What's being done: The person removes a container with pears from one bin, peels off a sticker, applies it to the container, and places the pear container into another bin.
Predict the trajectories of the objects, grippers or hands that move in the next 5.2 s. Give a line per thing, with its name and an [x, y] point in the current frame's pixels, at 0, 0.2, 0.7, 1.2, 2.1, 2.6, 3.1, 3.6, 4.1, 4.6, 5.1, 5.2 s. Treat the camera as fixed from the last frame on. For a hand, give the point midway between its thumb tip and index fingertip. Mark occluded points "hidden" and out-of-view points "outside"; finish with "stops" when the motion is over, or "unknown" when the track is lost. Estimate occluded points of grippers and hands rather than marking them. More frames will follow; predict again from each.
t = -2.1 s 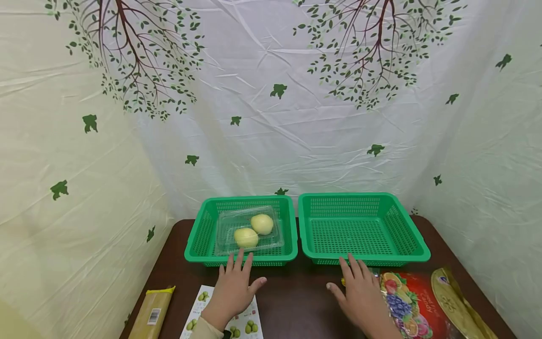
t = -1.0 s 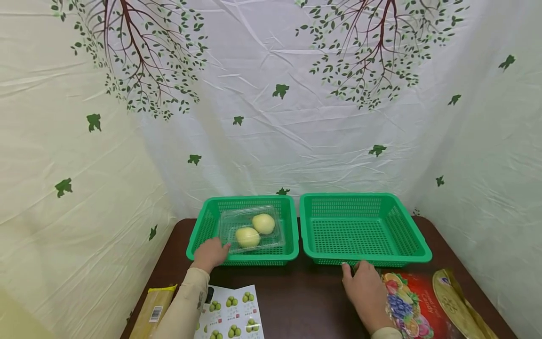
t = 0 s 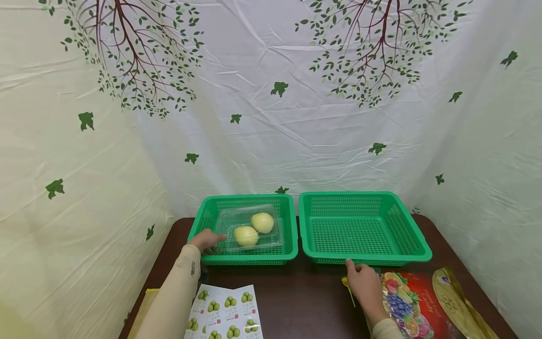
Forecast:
clear plastic container with two pears: [250, 229] [250, 229] [249, 229] [249, 227] [246, 226] [248, 220] [260, 222] [278, 236] [290, 259] [294, 278] [298, 294] [300, 296]
left hand: [231, 236] [232, 235] [231, 235] [231, 230] [226, 228] [226, 226] [237, 232] [247, 242] [255, 262] [257, 281] [260, 298] [262, 302]

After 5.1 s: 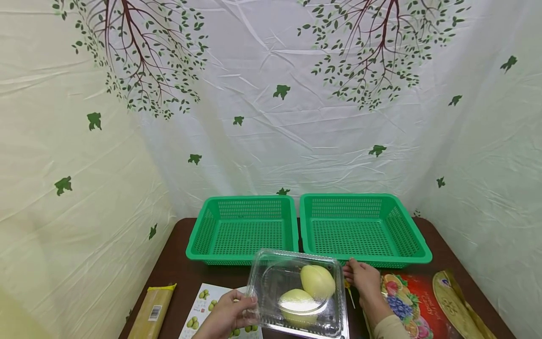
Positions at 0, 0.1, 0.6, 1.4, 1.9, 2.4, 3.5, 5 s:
clear plastic container with two pears: [298, 293] [300, 295] [302, 299] [302, 318] [299, 328] [299, 329] [300, 328] [305, 325]
left hand: [261, 297] [263, 300] [266, 306] [269, 322] [271, 333] [271, 337] [270, 334] [236, 307]
right hand: [356, 258] [353, 259] [350, 271] [353, 293] [355, 306] [354, 309] [354, 309] [343, 270]

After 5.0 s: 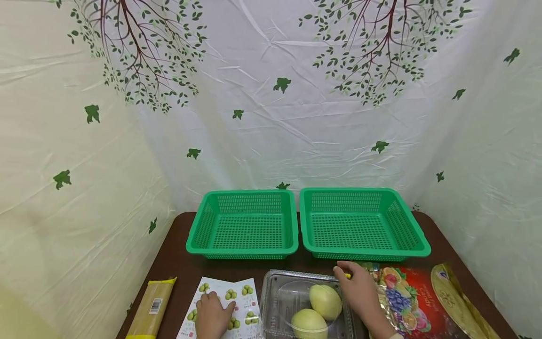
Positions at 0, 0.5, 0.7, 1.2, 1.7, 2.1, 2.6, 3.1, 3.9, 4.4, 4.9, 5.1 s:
white sheet of pear stickers: [236, 312] [236, 312] [236, 312] [236, 312] [231, 316] [225, 311] [228, 297] [245, 291] [277, 290] [282, 292] [289, 295] [291, 296]
left hand: [236, 300] [233, 307] [232, 307] [233, 309] [228, 308] [221, 290] [224, 275] [241, 267] [273, 262] [279, 265] [284, 267] [287, 267]
right hand: [342, 262] [322, 265] [318, 268] [309, 277] [308, 277] [309, 276] [311, 272] [311, 274] [315, 276] [321, 280] [319, 291] [321, 293]

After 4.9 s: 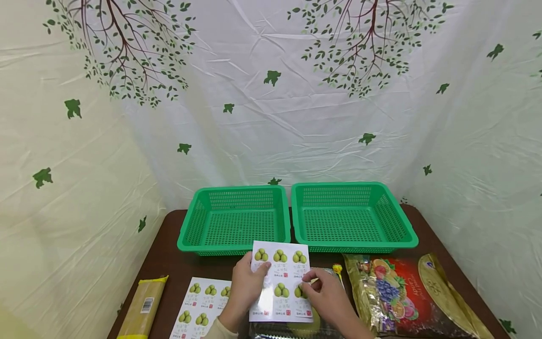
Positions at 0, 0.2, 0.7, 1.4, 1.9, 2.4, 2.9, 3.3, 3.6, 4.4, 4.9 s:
white sheet of pear stickers: [281, 282] [283, 283] [286, 284] [285, 283] [282, 282] [275, 277] [272, 272] [265, 267] [262, 265] [234, 282] [215, 301]
pear label sticker: [302, 301] [302, 301] [302, 301] [306, 301] [304, 298] [299, 291] [299, 284] [296, 278] [297, 277] [300, 281] [303, 276]
left hand: [276, 258] [279, 258] [282, 259] [280, 259] [277, 260] [269, 256] [264, 253] [256, 250] [251, 249] [224, 265] [206, 288]
right hand: [311, 280] [312, 282] [314, 285] [315, 283] [313, 282] [310, 280] [312, 276] [311, 274] [310, 274] [314, 271] [317, 267]

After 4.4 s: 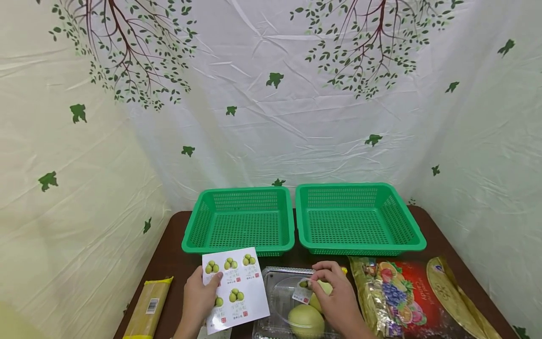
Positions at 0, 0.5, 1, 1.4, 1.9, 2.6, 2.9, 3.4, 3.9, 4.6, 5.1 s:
white sheet of pear stickers: [235, 289] [217, 307] [217, 313] [222, 311] stops
left hand: [227, 270] [209, 292] [205, 301] [210, 301] [227, 270] [305, 264] [313, 271] [314, 275] [311, 278] [307, 281] [307, 282]

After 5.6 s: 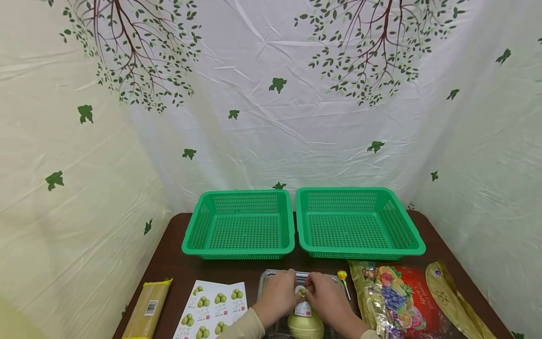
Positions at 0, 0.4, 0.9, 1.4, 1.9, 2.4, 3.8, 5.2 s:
clear plastic container with two pears: [303, 308] [303, 308] [303, 308] [303, 308] [303, 308] [303, 308] [296, 316] [285, 315]
pear label sticker: [302, 301] [302, 301] [301, 298] [301, 298] [301, 298] [301, 298] [301, 298] [284, 307]
left hand: [307, 289] [314, 303] [309, 309] [311, 300] [317, 307] [303, 305] [268, 316] [254, 319]
right hand: [314, 287] [312, 300] [316, 305] [317, 297] [308, 310] [321, 301] [363, 257] [363, 253]

